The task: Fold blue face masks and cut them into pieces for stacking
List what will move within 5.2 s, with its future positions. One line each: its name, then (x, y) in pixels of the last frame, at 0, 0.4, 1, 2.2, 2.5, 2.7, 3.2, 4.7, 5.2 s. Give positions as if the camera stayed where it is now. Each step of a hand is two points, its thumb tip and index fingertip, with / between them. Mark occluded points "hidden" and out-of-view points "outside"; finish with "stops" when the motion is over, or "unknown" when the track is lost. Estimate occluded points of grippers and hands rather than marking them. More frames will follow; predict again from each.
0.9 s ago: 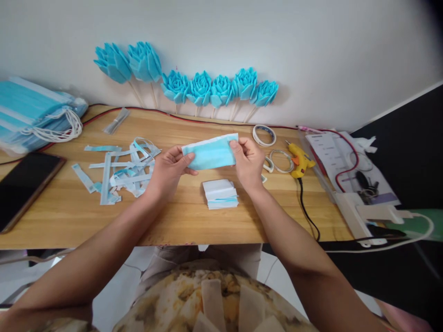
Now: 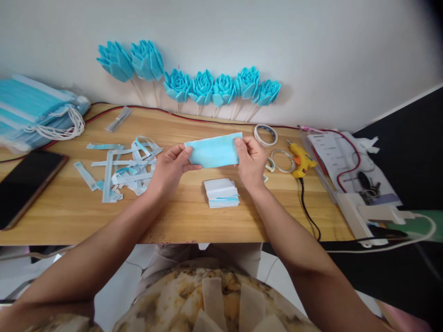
blue and white face mask sheet: (214, 151) (214, 151) (213, 151) (206, 158) (205, 157) (203, 158) (199, 154) (202, 165) (201, 164)
white-handled scissors: (268, 166) (268, 166) (268, 166) (268, 166) (255, 163) (250, 162) (224, 149) (217, 157) (217, 157)
right hand: (237, 137)/(235, 149) (237, 136)/(236, 149) (236, 138)/(234, 149) (239, 136)/(234, 134) unknown

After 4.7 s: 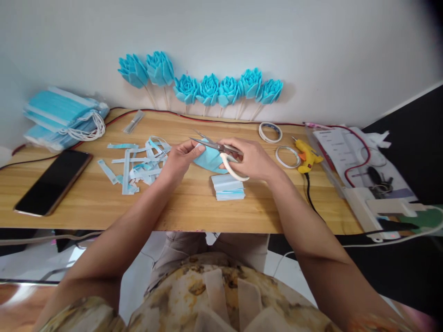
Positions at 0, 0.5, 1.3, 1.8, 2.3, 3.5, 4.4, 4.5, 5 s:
blue and white face mask sheet: (210, 160) (209, 159) (207, 160) (207, 160) (207, 162) (208, 162) (199, 155) stops
white-handled scissors: (224, 150) (223, 150) (222, 153) (223, 152) (221, 152) (222, 154) (232, 149) (232, 151) (233, 158)
left hand: (208, 146)/(205, 151) (208, 146)/(205, 151) (206, 146)/(204, 146) (205, 145)/(201, 144) (206, 145)/(204, 145) (208, 146)/(204, 150) (192, 137)/(187, 125) (199, 138)/(197, 129) (207, 138)/(205, 141)
right hand: (220, 165)/(216, 148) (220, 165)/(217, 150) (219, 168)/(216, 150) (221, 166)/(216, 149) (219, 166)/(215, 149) (218, 167)/(216, 152) (230, 154)/(224, 140) (229, 155)/(222, 141) (226, 158)/(219, 144)

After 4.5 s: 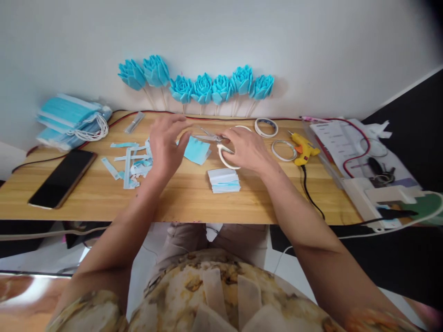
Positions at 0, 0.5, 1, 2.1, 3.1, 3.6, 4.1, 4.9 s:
blue and white face mask sheet: (197, 150) (197, 150) (197, 150) (197, 150) (197, 150) (197, 150) (197, 150) (192, 132)
white-handled scissors: (219, 140) (218, 144) (231, 138) (219, 144) (215, 148) (247, 137) (245, 142) (263, 142)
left hand: (193, 133)/(190, 124) (201, 133)/(200, 136) (161, 128)/(161, 134) (185, 136)/(184, 139) (200, 138)/(199, 145) (154, 135)/(154, 138) (157, 152)/(156, 140) (185, 139)/(210, 150)
right hand: (223, 149)/(217, 137) (221, 152)/(213, 139) (231, 145)/(225, 132) (225, 150)/(218, 139) (220, 153)/(211, 141) (249, 143)/(248, 134) (243, 136)/(242, 134) (198, 130)/(191, 122)

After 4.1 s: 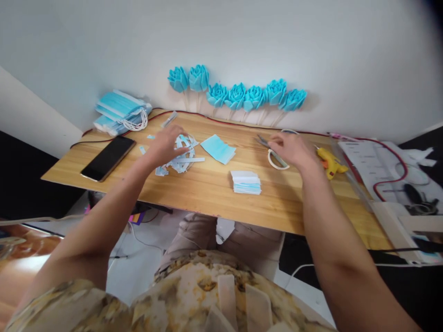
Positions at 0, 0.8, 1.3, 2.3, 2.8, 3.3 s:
blue and white face mask sheet: (218, 148) (229, 132) (240, 131) (244, 136) (243, 144) (235, 135)
white-handled scissors: (271, 149) (287, 154) stops
left hand: (188, 147)/(189, 136) (222, 137)/(240, 151) (223, 126)/(249, 140) (239, 116)/(230, 132) (233, 120)/(228, 135) (221, 114)/(223, 125)
right hand: (270, 143)/(268, 142) (232, 131)/(227, 124) (243, 149)/(228, 147) (273, 112)/(275, 136) (276, 121)/(267, 139) (259, 126)/(252, 144)

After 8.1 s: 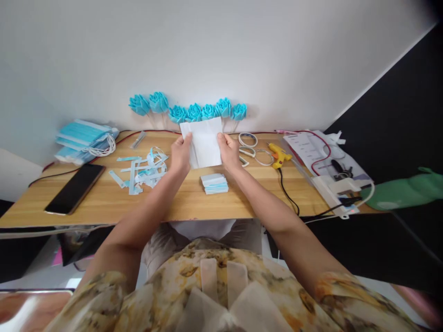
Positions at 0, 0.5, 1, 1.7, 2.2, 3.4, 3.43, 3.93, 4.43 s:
blue and white face mask sheet: (204, 142) (201, 143) (202, 148) (204, 151) (202, 141) (203, 150) (204, 150) (203, 151) (195, 143)
left hand: (195, 132)/(195, 137) (185, 132)/(185, 141) (191, 137)/(190, 146) (190, 135)/(189, 145) (188, 132)/(194, 138) (197, 140)/(196, 145) (198, 140)/(196, 145) (196, 138)/(194, 142) (185, 139)/(187, 138)

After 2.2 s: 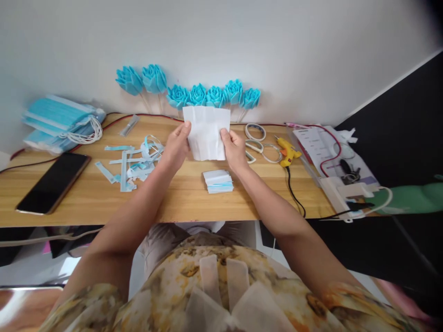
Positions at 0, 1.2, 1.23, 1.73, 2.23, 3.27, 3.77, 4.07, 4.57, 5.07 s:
blue and white face mask sheet: (207, 132) (207, 143) (208, 142) (207, 143) (197, 133) (212, 124) (206, 127) (207, 127) (207, 128) (213, 133)
left hand: (192, 121)/(197, 128) (201, 131)/(199, 136) (202, 131)/(199, 136) (199, 128)/(196, 132) (185, 127)/(188, 127) (199, 129)/(188, 107) (199, 129)/(186, 115) (198, 129)/(188, 117) (197, 128)/(188, 116) (201, 130)/(194, 117)
right hand: (222, 128)/(226, 143) (224, 127)/(228, 144) (225, 127)/(229, 143) (226, 126)/(224, 140) (217, 136)/(211, 123) (227, 125)/(228, 127) (223, 127)/(223, 122) (225, 127)/(225, 129) (225, 127)/(223, 125) (232, 122)/(232, 135)

